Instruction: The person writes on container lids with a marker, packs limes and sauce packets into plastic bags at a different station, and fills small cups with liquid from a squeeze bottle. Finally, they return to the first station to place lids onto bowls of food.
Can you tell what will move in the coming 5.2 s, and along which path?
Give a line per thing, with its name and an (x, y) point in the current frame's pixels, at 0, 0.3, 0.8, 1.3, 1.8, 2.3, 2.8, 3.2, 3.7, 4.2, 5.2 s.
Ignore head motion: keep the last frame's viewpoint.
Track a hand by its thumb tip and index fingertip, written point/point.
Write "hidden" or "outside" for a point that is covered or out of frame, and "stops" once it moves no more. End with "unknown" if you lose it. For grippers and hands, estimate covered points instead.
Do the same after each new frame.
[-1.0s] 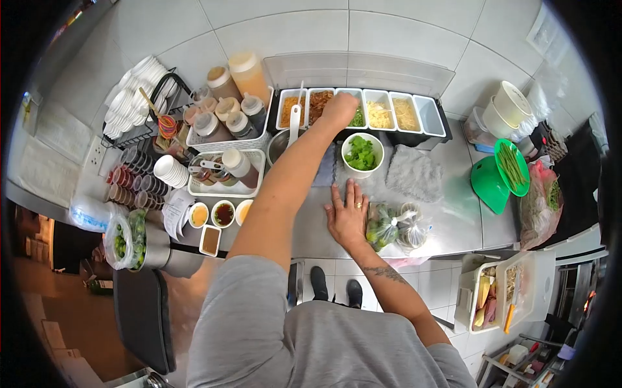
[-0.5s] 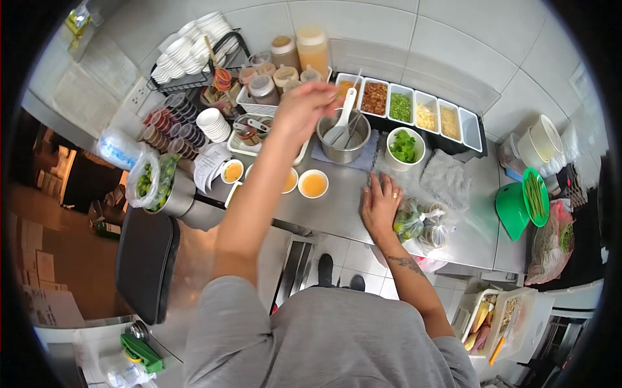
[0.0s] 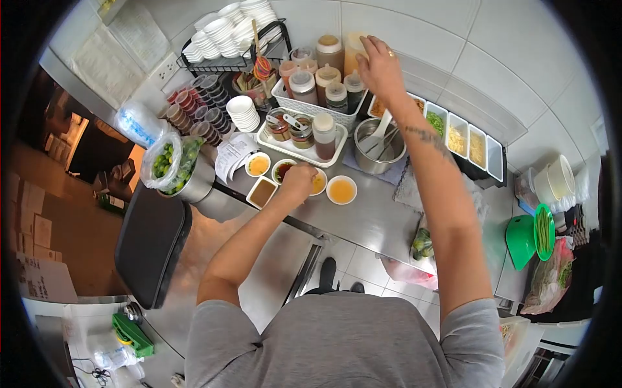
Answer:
grey wiping cloth: hidden (186, 386) (186, 386) (186, 386) (186, 386) (186, 386) (186, 386) (186, 378) outside outside hidden
left hand: (312, 175)/(314, 171) (332, 184)/(335, 182) (340, 190)/(343, 185) (295, 362)/(292, 355) outside outside outside outside outside outside outside
right hand: (361, 54)/(363, 38) (352, 59)/(357, 46) (349, 70)/(352, 56) (212, 345)/(207, 341) outside outside outside (183, 381)/(180, 375) outside outside outside

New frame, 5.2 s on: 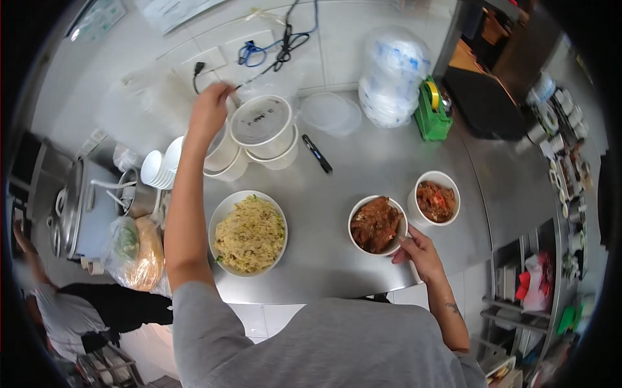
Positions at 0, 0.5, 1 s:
white paper bowl of brown meat: (377, 225) (398, 230) (390, 229)
left hand: (223, 93)/(230, 89) (263, 88)/(257, 82) (263, 71)/(260, 64)
right hand: (401, 237)/(398, 221) (421, 242)/(421, 224) (416, 240)/(413, 226)

